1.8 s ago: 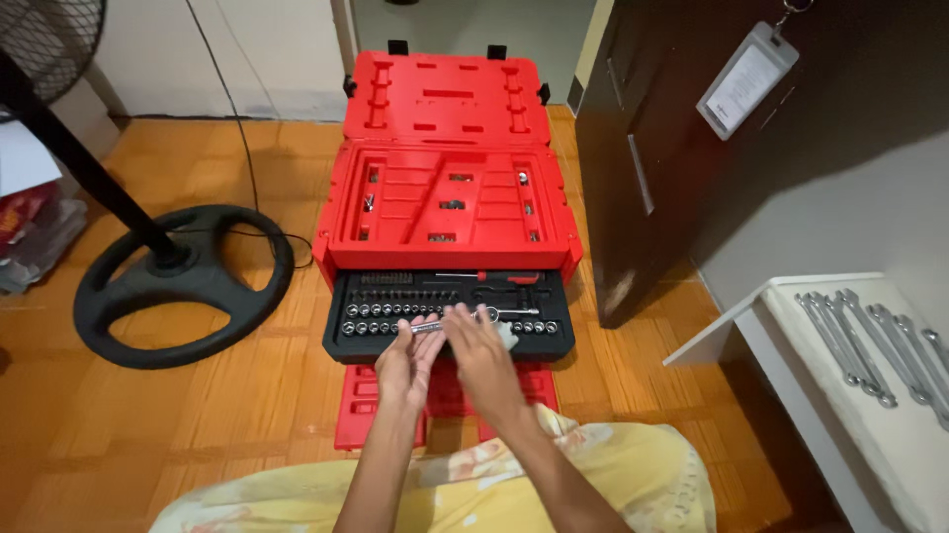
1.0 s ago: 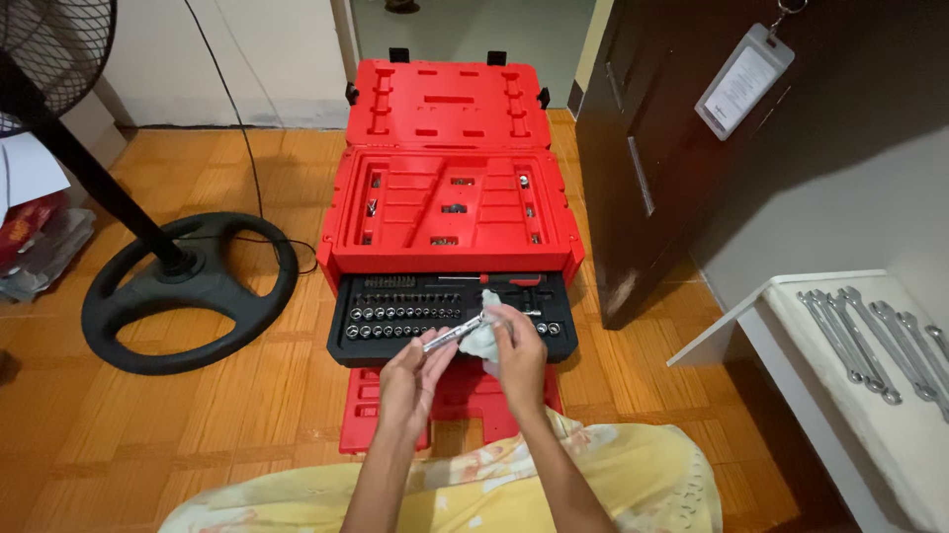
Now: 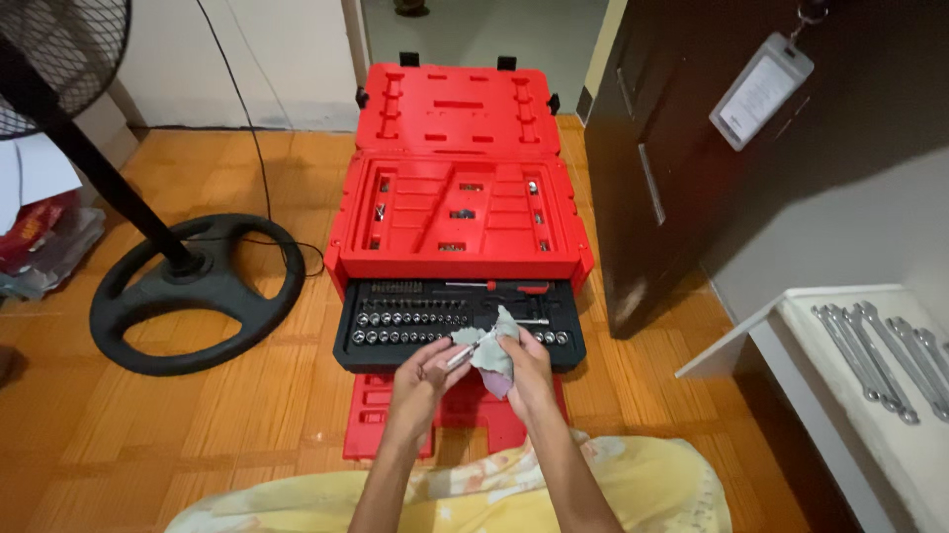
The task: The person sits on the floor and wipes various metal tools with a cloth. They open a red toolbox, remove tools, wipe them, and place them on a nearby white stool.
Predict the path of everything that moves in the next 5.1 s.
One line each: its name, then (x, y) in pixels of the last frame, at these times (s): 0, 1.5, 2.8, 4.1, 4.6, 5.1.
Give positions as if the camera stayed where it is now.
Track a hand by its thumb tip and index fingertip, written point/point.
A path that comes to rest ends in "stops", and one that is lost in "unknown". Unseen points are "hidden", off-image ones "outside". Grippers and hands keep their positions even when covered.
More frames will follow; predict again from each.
pale green and lilac cloth: (495, 352) (502, 353) (495, 363) (506, 361) (524, 339) (465, 346)
right hand: (501, 335)/(496, 324) (512, 335)/(502, 318) (505, 345)/(497, 336) (519, 333)/(514, 315) (539, 326)/(546, 298) (472, 357)/(476, 325)

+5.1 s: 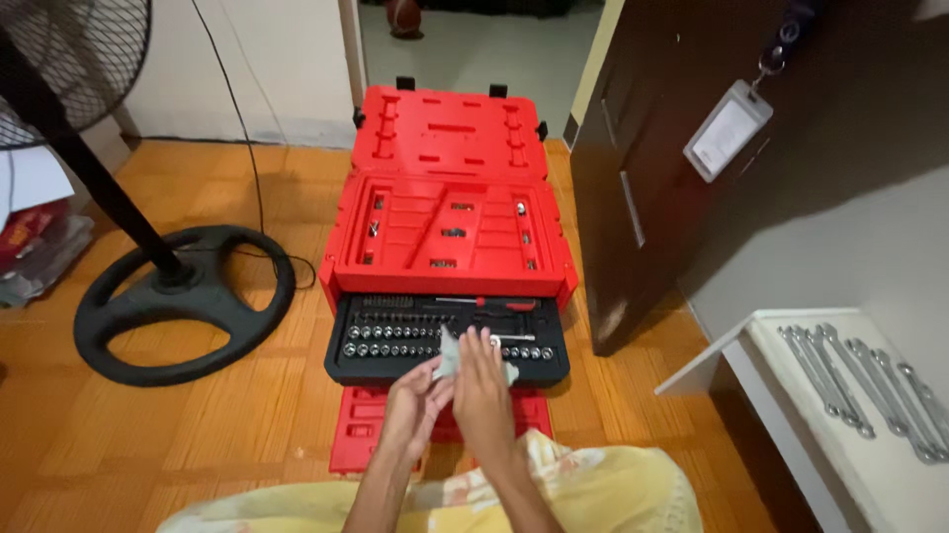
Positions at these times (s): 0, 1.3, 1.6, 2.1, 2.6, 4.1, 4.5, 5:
chrome ratchet wrench: (451, 369) (470, 371) (477, 359) (486, 348) (483, 353) (476, 361) (471, 362) (473, 372)
pale green and lilac cloth: (457, 357) (487, 348) (512, 373) (482, 397) (480, 404) (489, 350) (483, 344) (475, 358)
left hand: (426, 366)/(444, 358) (441, 368)/(462, 364) (430, 365)/(456, 362) (470, 394)/(464, 362) (462, 392)/(465, 370) (463, 395)/(471, 370) (464, 394)/(469, 367) (464, 401)/(466, 374)
right hand: (464, 367)/(467, 336) (504, 364)/(497, 340) (524, 354)/(519, 344) (477, 360)/(474, 364) (481, 365)/(474, 362) (496, 366)/(496, 343) (487, 373)/(483, 341) (483, 382)/(472, 350)

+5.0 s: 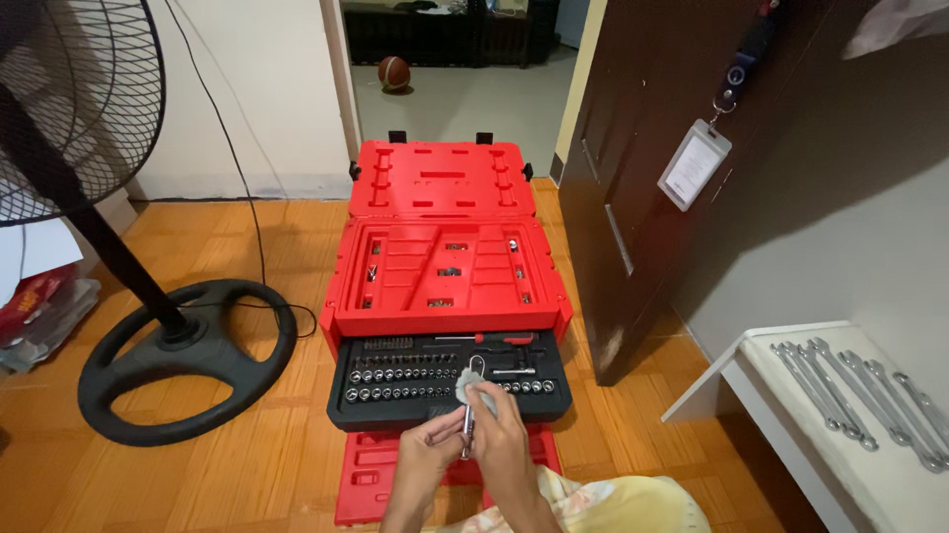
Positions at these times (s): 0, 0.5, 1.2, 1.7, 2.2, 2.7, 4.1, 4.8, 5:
chrome ratchet wrench: (472, 406) (463, 394) (445, 388) (552, 386) (833, 463) outside outside outside outside
pale green and lilac cloth: (473, 391) (478, 440) (467, 462) (551, 481) outside outside hidden (758, 487) (626, 461)
left hand: (465, 436)/(466, 409) (462, 426)/(462, 399) (447, 424)/(447, 393) (540, 434)/(552, 402) (808, 482)/(827, 469) outside outside (736, 426)/(748, 431) (587, 430)/(596, 428)
right hand: (481, 415)/(469, 383) (495, 412)/(487, 404) (455, 432)/(460, 405) (554, 431)/(568, 421) (815, 506)/(834, 518) outside outside (805, 457)/(799, 456) (640, 431)/(636, 437)

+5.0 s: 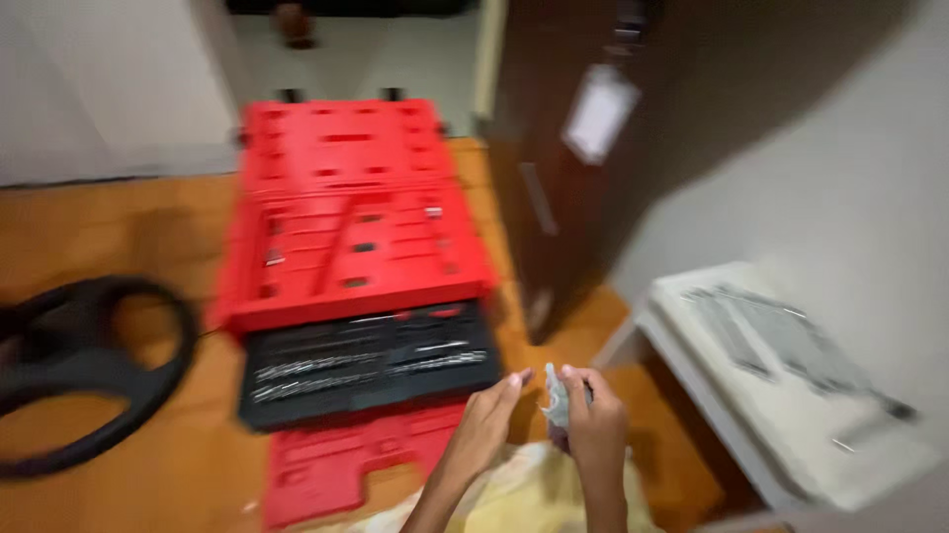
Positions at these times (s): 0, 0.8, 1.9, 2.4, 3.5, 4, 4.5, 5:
pale green and lilac cloth: (556, 403) (479, 372) (499, 374) (482, 399) (454, 421) (493, 459) (466, 413) (451, 398)
small chrome socket: (479, 355) (479, 355) (495, 339) (466, 369) (442, 398) (443, 400) (451, 402) (433, 397)
left hand: (514, 378)/(527, 375) (361, 399)/(377, 389) (380, 409)/(401, 404) (433, 397)/(437, 378) (439, 406)/(443, 389) (438, 407)/(441, 389) (447, 407)/(455, 390) (433, 399)/(434, 378)
right hand: (568, 374)/(565, 379) (472, 350)/(478, 343) (492, 344)/(493, 329) (470, 379)/(476, 361) (447, 416)/(451, 385) (477, 410)/(460, 402) (470, 407)/(462, 390) (455, 397)/(458, 381)

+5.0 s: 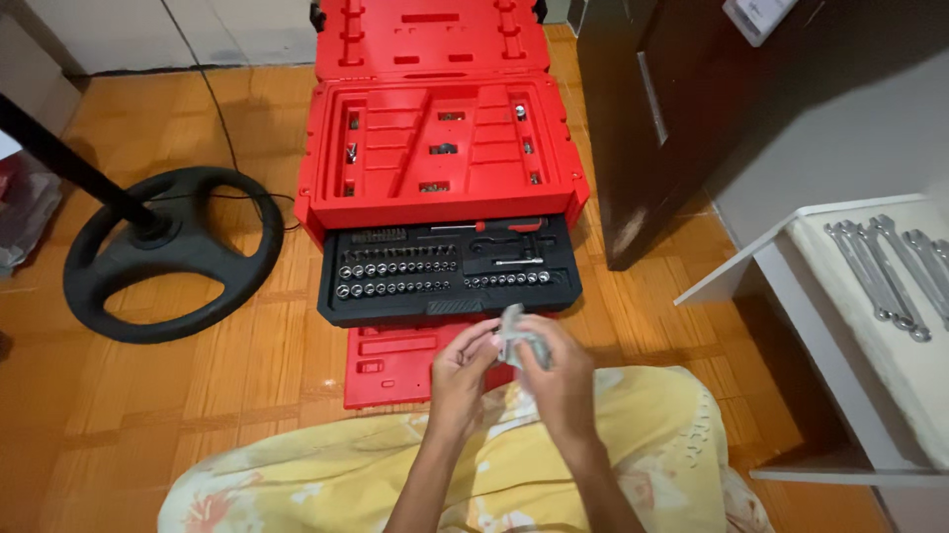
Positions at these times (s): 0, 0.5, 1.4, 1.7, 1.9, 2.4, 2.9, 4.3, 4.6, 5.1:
pale green and lilac cloth: (519, 343) (515, 352) (482, 253) (461, 226) (456, 225) (452, 225) (456, 229) (472, 249) (471, 245) (456, 252)
small chrome socket: (497, 339) (502, 334) (465, 222) (440, 196) (440, 199) (439, 204) (438, 210) (457, 224) hidden hidden
left hand: (496, 341)/(498, 318) (497, 345)/(500, 321) (461, 221)/(463, 211) (439, 201)/(446, 191) (438, 211)/(445, 198) (440, 208)/(452, 204) (438, 207)/(446, 201) (447, 224)/(457, 216) (451, 226)/(457, 219) (441, 234)/(452, 227)
right hand: (524, 343)/(527, 326) (518, 329)/(522, 318) (477, 218)/(486, 203) (452, 191)/(460, 181) (450, 194)/(456, 186) (450, 202)/(456, 193) (450, 210)/(455, 194) (471, 239)/(480, 231) (472, 234)/(479, 227) (458, 253)/(461, 236)

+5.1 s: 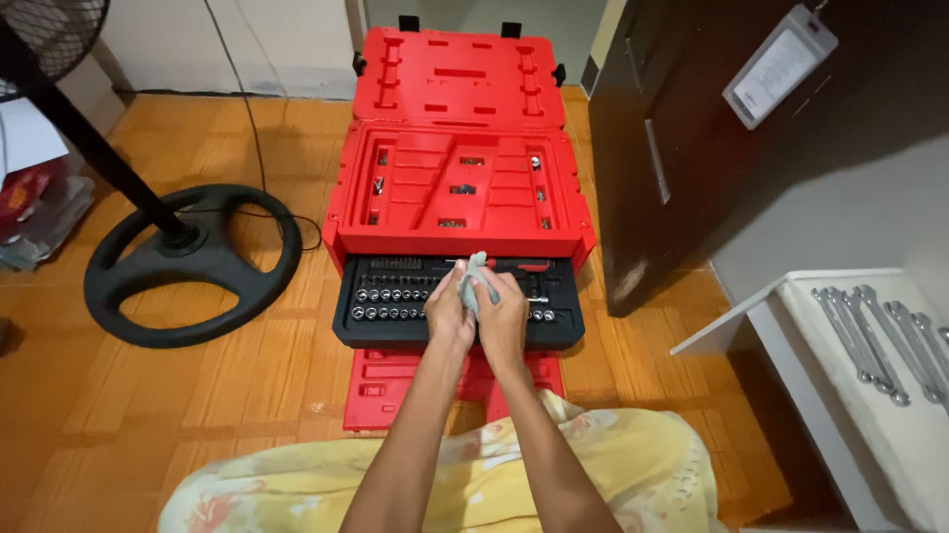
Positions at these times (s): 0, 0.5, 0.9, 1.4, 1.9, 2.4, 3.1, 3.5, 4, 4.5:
pale green and lilac cloth: (474, 283) (477, 282) (476, 283) (475, 280) (479, 289) (486, 290) (473, 301) (480, 304) (475, 311) (478, 315)
left hand: (459, 264)/(469, 259) (464, 262)/(474, 260) (464, 263)/(476, 261) (467, 263)/(475, 258) (473, 270)/(471, 257) (480, 278)/(478, 264) (466, 284)/(470, 271) (474, 293)/(472, 279) (466, 293)/(468, 284) (474, 306)/(476, 294)
right hand: (476, 283)/(480, 268) (480, 305)/(479, 267) (481, 308)/(480, 267) (479, 306)/(483, 263) (491, 304)/(489, 268) (496, 301)/(495, 269) (485, 319)/(484, 282) (489, 315)/(488, 280) (485, 324)/(482, 290) (492, 319)/(488, 286)

